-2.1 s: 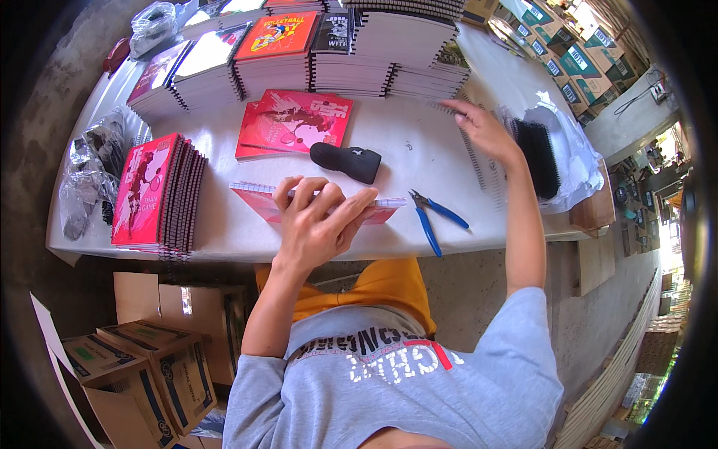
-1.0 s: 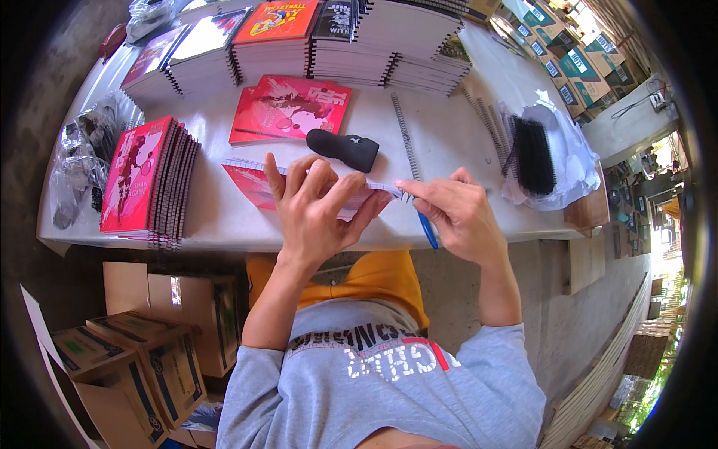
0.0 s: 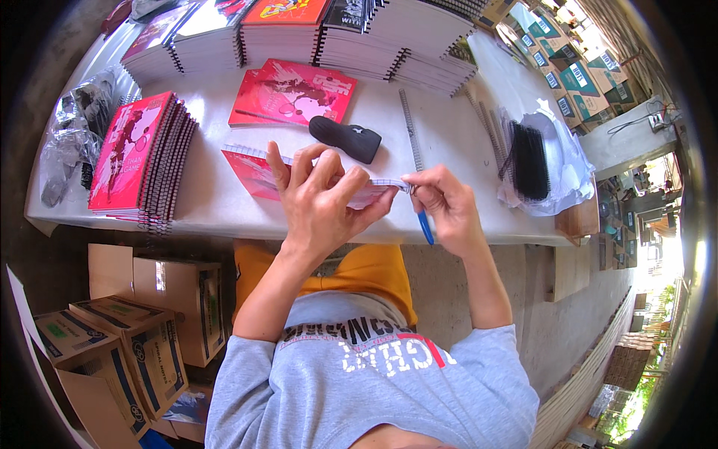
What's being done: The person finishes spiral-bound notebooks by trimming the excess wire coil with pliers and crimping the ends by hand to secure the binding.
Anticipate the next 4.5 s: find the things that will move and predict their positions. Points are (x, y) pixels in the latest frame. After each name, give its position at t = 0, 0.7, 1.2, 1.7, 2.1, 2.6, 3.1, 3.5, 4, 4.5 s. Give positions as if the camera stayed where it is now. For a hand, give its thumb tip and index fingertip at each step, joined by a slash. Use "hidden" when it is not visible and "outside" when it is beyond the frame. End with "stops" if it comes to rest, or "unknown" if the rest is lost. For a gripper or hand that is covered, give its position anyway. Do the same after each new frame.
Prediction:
pink notebook: (309, 180) (310, 176) (314, 172) (309, 173) (311, 172) (306, 174) (312, 176) (310, 179) (306, 179) (295, 175)
black spiral binding coil: (440, 200) (446, 191) (442, 185) (444, 185) (438, 183) (435, 181) (446, 181) (448, 190) (448, 208) (420, 212)
left hand: (387, 186)/(362, 186) (352, 194)/(378, 188) (354, 190)/(373, 186) (350, 187)/(377, 181) (349, 189)/(378, 184) (371, 183)/(392, 173) (360, 182)/(402, 174) (385, 182)/(393, 158) (384, 181)/(373, 163) (370, 203)/(340, 190)
right hand: (417, 190)/(407, 182) (414, 179)/(403, 169) (401, 182)/(406, 160) (411, 183)/(411, 160) (401, 178)/(403, 161) (414, 185)/(405, 159) (418, 175)/(408, 153) (422, 185)/(407, 173) (416, 191)/(406, 158) (404, 148)/(381, 144)

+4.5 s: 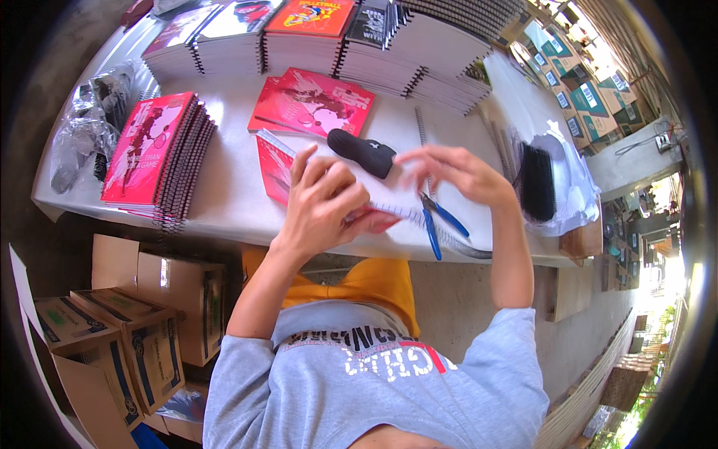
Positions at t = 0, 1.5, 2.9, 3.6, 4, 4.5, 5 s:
pink notebook: (314, 185) (305, 203) (341, 215) (340, 204) (344, 203) (366, 171) (350, 211)
black spiral binding coil: (432, 228) (402, 229) (393, 215) (394, 211) (387, 192) (403, 141) (400, 232)
black handheld coil-spinning tool: (362, 152) (404, 187) (371, 192) (347, 170) (408, 101) (335, 147) (554, 136)
left hand: (385, 217)/(357, 202) (393, 235)/(361, 177) (353, 204)/(300, 149) (335, 196)/(271, 143) (329, 184)/(298, 154) (334, 170)/(315, 165) (338, 194)/(322, 148)
right hand: (420, 165)/(398, 160) (402, 188)/(390, 176) (360, 183)/(347, 174) (332, 174)/(321, 158) (410, 121)/(405, 94) (352, 195)/(343, 145) (538, 148)/(547, 117)

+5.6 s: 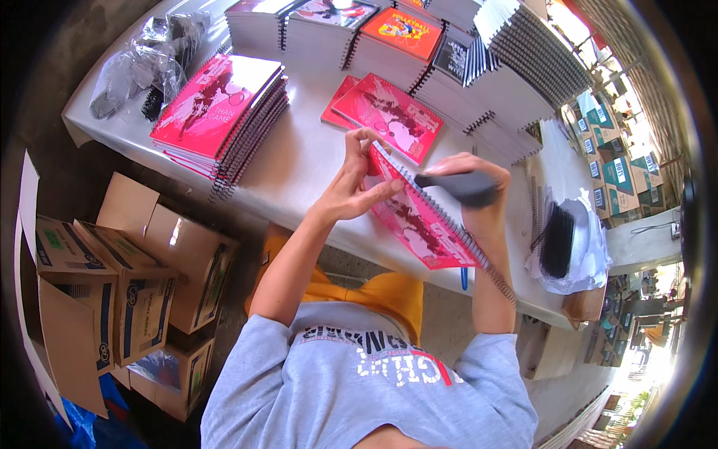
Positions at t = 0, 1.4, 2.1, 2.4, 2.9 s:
pink notebook: (415, 213) (437, 183) (418, 179) (356, 158) (138, 97)
black spiral binding coil: (460, 232) (456, 160) (441, 154) (382, 112) (135, 36)
black handheld coil-spinning tool: (462, 186) (422, 155) stops
blue-handled pliers: (466, 272) (481, 263) (432, 233) (449, 247) (449, 247)
left hand: (401, 183)/(378, 139) (417, 184)/(418, 159) (391, 177)/(403, 156) (282, 141)/(280, 117) (83, 107)/(70, 105)
right hand: (434, 174)/(431, 159) (460, 264)/(477, 240) (417, 255)/(409, 220) (410, 217)/(439, 184) (234, 24)/outside

